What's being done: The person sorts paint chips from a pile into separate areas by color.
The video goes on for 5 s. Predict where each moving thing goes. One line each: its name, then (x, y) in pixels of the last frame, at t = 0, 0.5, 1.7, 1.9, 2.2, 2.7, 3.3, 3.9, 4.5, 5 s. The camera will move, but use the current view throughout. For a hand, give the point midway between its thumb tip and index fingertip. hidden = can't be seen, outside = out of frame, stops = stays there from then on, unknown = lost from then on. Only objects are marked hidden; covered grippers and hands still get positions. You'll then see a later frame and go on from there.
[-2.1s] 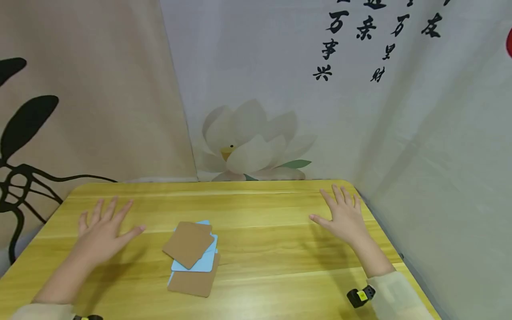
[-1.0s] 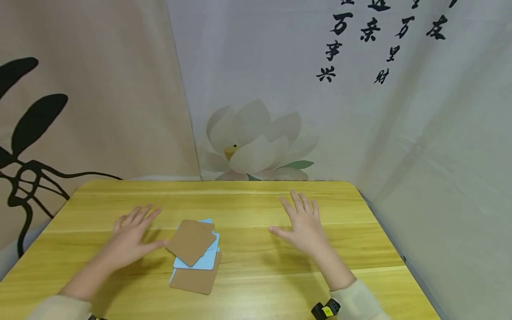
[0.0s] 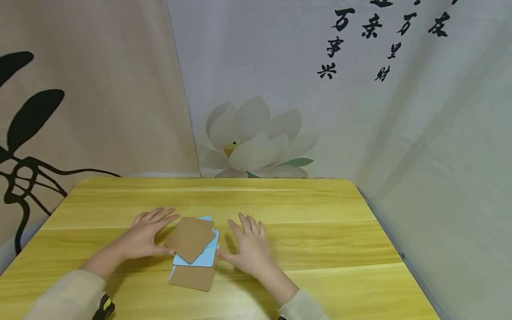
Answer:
brown square paint chip: (190, 239) (190, 239) (188, 240) (188, 240) (187, 240) (193, 240) (208, 240) (236, 237) (256, 234) (263, 229)
left hand: (173, 233) (179, 234) (183, 238) (183, 239) (183, 239) (188, 238) (203, 240) (228, 237) (248, 235) (255, 230)
right hand: (219, 235) (199, 244) (190, 246) unknown

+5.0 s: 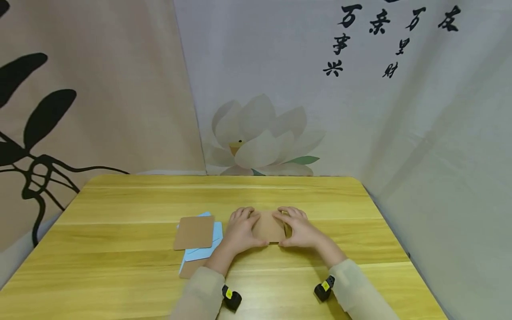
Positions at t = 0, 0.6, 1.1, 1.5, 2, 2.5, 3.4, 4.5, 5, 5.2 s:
left hand: (261, 227) (266, 226) (266, 226) (264, 228) (252, 230) (225, 232) (190, 234) (186, 236) stops
right hand: (271, 227) (277, 226) (276, 226) (275, 226) (262, 228) (241, 234) (213, 236) (201, 234) stops

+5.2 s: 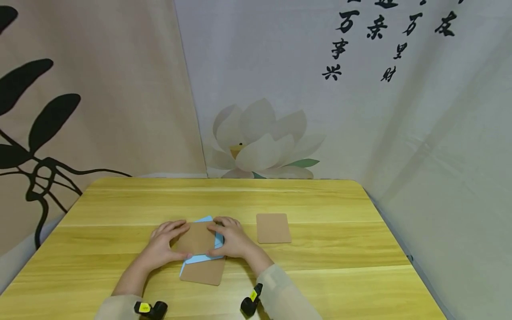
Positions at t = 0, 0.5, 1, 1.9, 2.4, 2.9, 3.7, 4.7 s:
brown square paint chip: (195, 238) (204, 241) (223, 242) (257, 238) (272, 232) (275, 227) stops
left hand: (187, 239) (194, 241) (214, 244) (247, 238) (262, 231) (266, 227) (264, 228) (251, 235)
right hand: (202, 238) (209, 240) (228, 243) (262, 239) (276, 233) (278, 229) (278, 229) (259, 232)

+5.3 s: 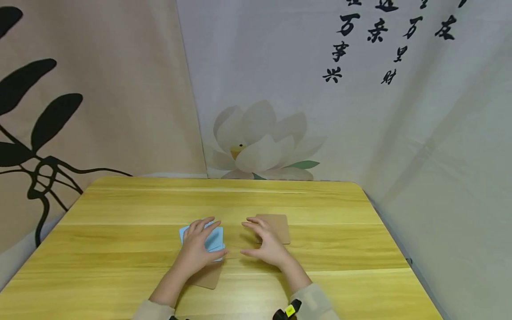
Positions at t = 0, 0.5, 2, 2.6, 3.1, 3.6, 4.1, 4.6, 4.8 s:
light blue square paint chip: (201, 237) (201, 237) (200, 239) (201, 239) (202, 239) (212, 243) (230, 251) (249, 260) (256, 261)
left hand: (220, 236) (202, 236) (187, 242) (188, 243) (190, 243) (200, 246) (218, 254) (237, 263) (245, 265)
right hand: (236, 237) (222, 238) (203, 237) (202, 237) (203, 238) (213, 242) (231, 250) (250, 260) (257, 262)

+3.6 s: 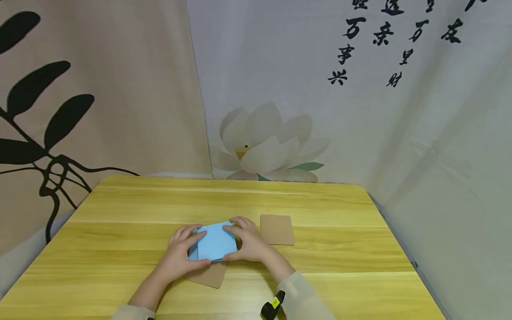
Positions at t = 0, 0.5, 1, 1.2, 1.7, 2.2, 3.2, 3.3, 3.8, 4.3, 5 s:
light blue square paint chip: (217, 242) (235, 250) (253, 259) (261, 261) (276, 263) (282, 268) stops
left hand: (205, 245) (223, 253) (241, 263) (249, 265) (265, 267) (271, 271) (266, 269) (263, 268) (236, 260) (210, 245) (198, 244)
right hand: (218, 242) (236, 250) (254, 260) (262, 262) (277, 265) (283, 270) (277, 265) (275, 264) (257, 262) (238, 258) (216, 248)

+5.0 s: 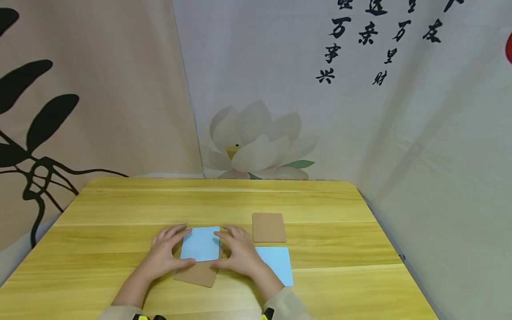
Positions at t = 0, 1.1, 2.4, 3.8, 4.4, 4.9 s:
light blue square paint chip: (201, 244) (199, 244) (207, 243) (247, 261) (268, 267) (273, 268)
left hand: (189, 244) (189, 247) (196, 247) (233, 265) (253, 272) (259, 273)
right hand: (208, 248) (203, 245) (211, 245) (250, 263) (270, 269) (276, 272)

